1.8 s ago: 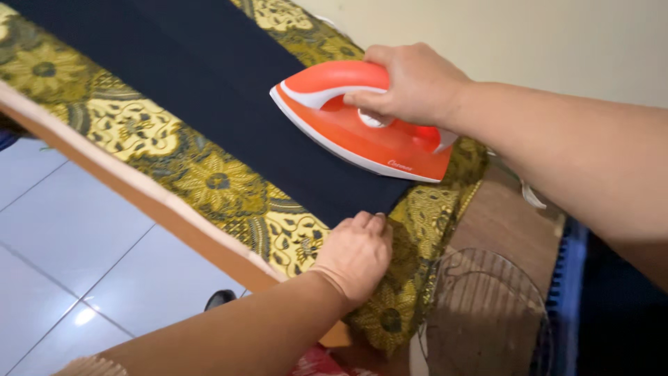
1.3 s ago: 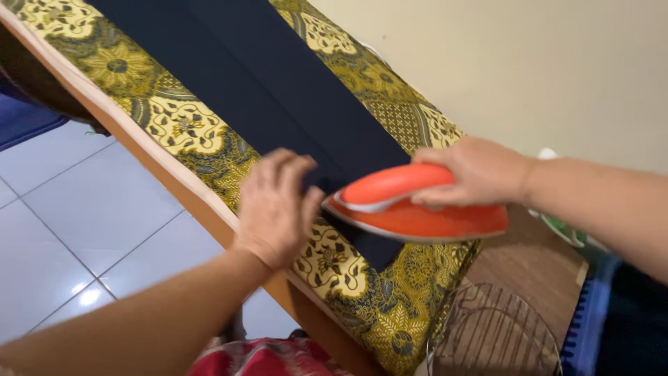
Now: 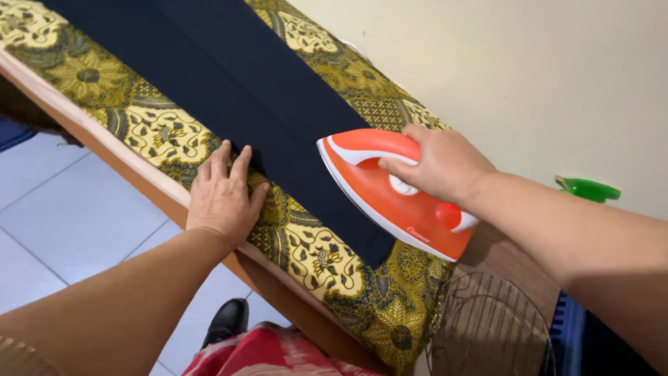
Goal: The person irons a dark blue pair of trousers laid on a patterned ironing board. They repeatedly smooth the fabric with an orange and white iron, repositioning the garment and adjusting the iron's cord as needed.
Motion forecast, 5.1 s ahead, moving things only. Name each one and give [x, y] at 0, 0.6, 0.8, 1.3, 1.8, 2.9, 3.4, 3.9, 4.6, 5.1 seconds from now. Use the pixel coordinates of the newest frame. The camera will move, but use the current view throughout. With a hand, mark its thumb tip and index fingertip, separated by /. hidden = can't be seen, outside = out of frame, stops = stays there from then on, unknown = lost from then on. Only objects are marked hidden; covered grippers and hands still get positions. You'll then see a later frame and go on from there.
orange and white iron: [395, 194] [398, 222] [387, 236] [438, 187] [401, 194] [370, 120] [349, 92] [382, 134] [291, 61] [287, 52]
left hand: [267, 186]/[245, 145] [267, 188]/[244, 145] [267, 186]/[243, 143] [269, 187]/[246, 141] [270, 189]/[248, 145] [221, 113]/[215, 69] [220, 116]/[216, 74] [222, 123]/[212, 78] [222, 122]/[216, 77] [182, 76]/[178, 44]
right hand: [382, 167]/[402, 144] [382, 195]/[403, 173] [378, 210]/[400, 190] [427, 153]/[446, 144] [386, 162]/[408, 144] [365, 97]/[389, 85] [340, 64]/[363, 56] [377, 111]/[398, 98] [268, 24]/outside [270, 26]/[293, 13]

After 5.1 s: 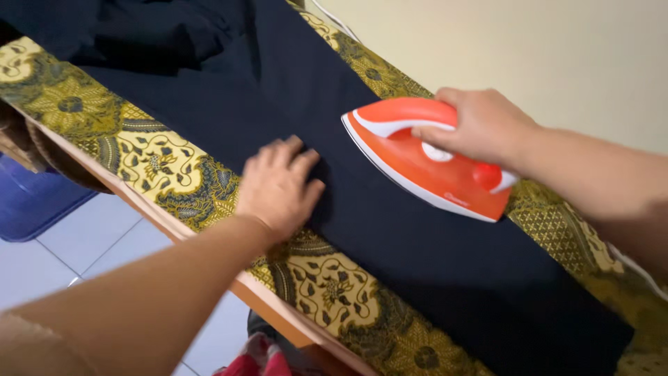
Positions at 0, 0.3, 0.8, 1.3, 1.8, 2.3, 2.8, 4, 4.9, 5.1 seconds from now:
orange and white iron: [430, 157] [444, 134] [438, 106] [418, 94] [418, 87] [417, 117] [413, 89] [421, 140] [406, 124] [411, 139]
dark blue trousers: [297, 115] [297, 115] [297, 115] [325, 151] [331, 158] [328, 160] [350, 188] [350, 188] [347, 189] [342, 192]
left hand: [318, 186]/[313, 153] [288, 129]/[272, 93] [260, 125]/[225, 92] [185, 102]/[108, 67] [158, 102]/[110, 85] [145, 69]/[139, 78] [211, 15]/[191, 35] [246, 136]/[226, 121] [192, 68]/[177, 57] [193, 64]/[169, 18]
right hand: [417, 136]/[433, 116] [432, 105]/[456, 89] [425, 78]/[447, 64] [408, 70]/[421, 53] [397, 53]/[420, 42] [405, 85]/[427, 69] [396, 52]/[420, 51] [419, 118]/[424, 96] [400, 101]/[412, 82] [412, 124]/[415, 100]

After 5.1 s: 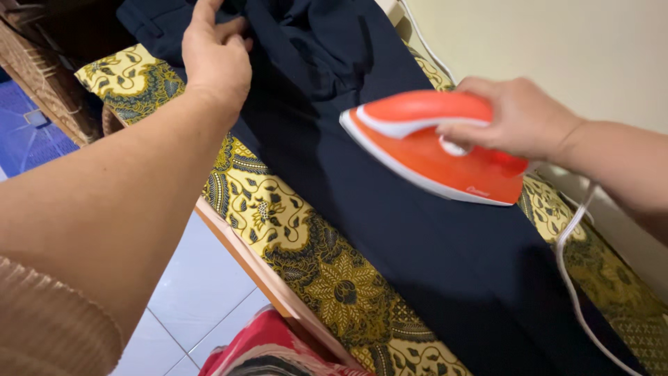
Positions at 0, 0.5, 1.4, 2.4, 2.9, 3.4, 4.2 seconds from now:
orange and white iron: [440, 146] [400, 123] [396, 154] [431, 140] [444, 123] [442, 79] [446, 79]
dark blue trousers: [360, 188] [362, 192] [355, 204] [381, 198] [371, 199] [383, 185] [356, 128]
left hand: [238, 38]/outside [257, 115]/[216, 117] [217, 122]/[203, 104] [322, 122]/[322, 101] [348, 20]/[336, 6] [341, 36]/[329, 28] [348, 162]/[359, 125]
right hand: [445, 131]/[453, 108] [386, 105]/[406, 85] [386, 132]/[404, 107] [426, 114]/[444, 92] [443, 92]/[467, 78] [429, 54]/[452, 60] [437, 31]/[467, 35]

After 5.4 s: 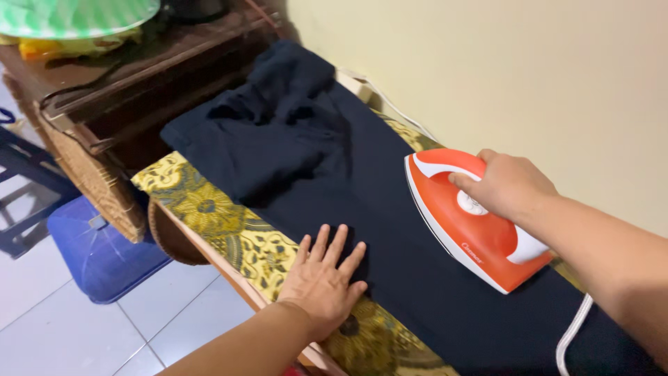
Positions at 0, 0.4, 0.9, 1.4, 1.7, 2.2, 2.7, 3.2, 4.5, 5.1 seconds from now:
orange and white iron: [472, 217] [532, 300] outside outside outside outside outside outside stops
dark blue trousers: [376, 214] [376, 214] [376, 214] [376, 214] [376, 214] [376, 214] [376, 214] [388, 261] [474, 363] outside
left hand: [363, 284]/[360, 243] [400, 302]/[395, 254] [423, 353]/[424, 304] outside/[451, 338] outside/[474, 354] outside outside outside outside outside
right hand: [453, 180]/[479, 173] [494, 244]/[526, 224] [652, 330]/outside outside outside outside outside outside [652, 354]/[652, 340] outside

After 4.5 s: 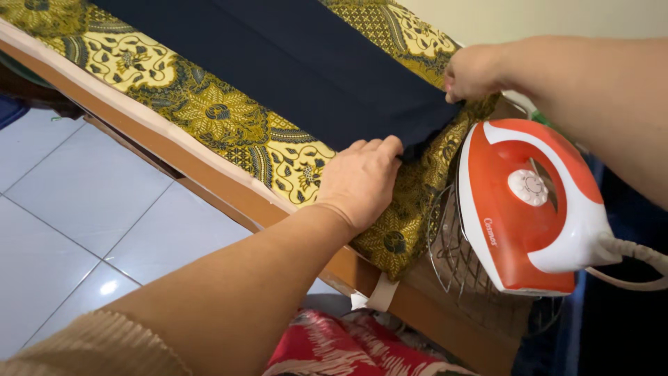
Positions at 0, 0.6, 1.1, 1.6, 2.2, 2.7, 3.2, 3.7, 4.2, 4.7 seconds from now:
orange and white iron: [527, 207] [527, 207] [542, 221] [620, 169] [611, 203] [522, 228] [505, 208] [503, 150] stops
dark blue trousers: [271, 52] [275, 20] [275, 20] [275, 20] [275, 20] [275, 20] [275, 20] [275, 20] [275, 20] outside
round wire iron rack: [470, 261] [470, 261] [470, 261] [486, 251] [497, 260] [467, 238] [449, 217] hidden hidden hidden
left hand: [395, 163]/[394, 156] [414, 183]/[405, 143] [405, 171]/[398, 148] [426, 271]/[433, 284] [451, 256]/[462, 263] [430, 223]/[441, 229] [377, 167]/[380, 171] outside/[192, 2] outside outside
right hand: [449, 99]/[452, 91] [498, 118]/[513, 115] [533, 175]/[569, 149] [629, 125]/outside [621, 161]/[667, 134] [544, 190]/[588, 166] [525, 170]/[572, 138] outside outside outside

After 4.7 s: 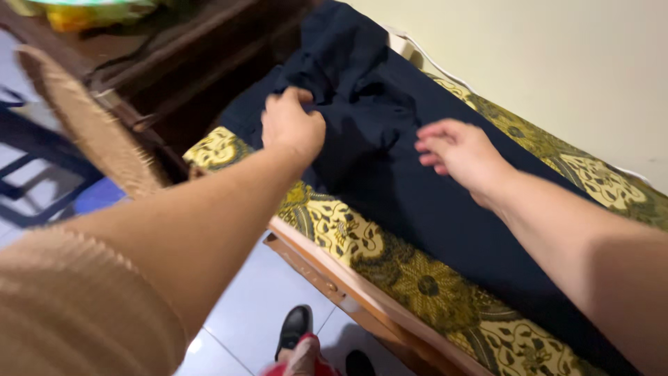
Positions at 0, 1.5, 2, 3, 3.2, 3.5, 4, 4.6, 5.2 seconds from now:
dark blue trousers: [428, 193] [367, 127] [376, 129] [391, 159] [387, 151] [405, 147] [416, 157] [409, 163] [406, 149]
left hand: [312, 116]/[306, 97] [311, 133]/[306, 106] [303, 128]/[300, 94] [356, 187]/[351, 154] [386, 204]/[379, 167] [427, 234]/[419, 197] [437, 222]/[415, 203] [413, 215]/[385, 208] [362, 150]/[337, 129]
right hand: [428, 138]/[421, 137] [569, 146]/[549, 163] [506, 187]/[532, 179] outside outside outside outside outside [556, 192]/[577, 168]

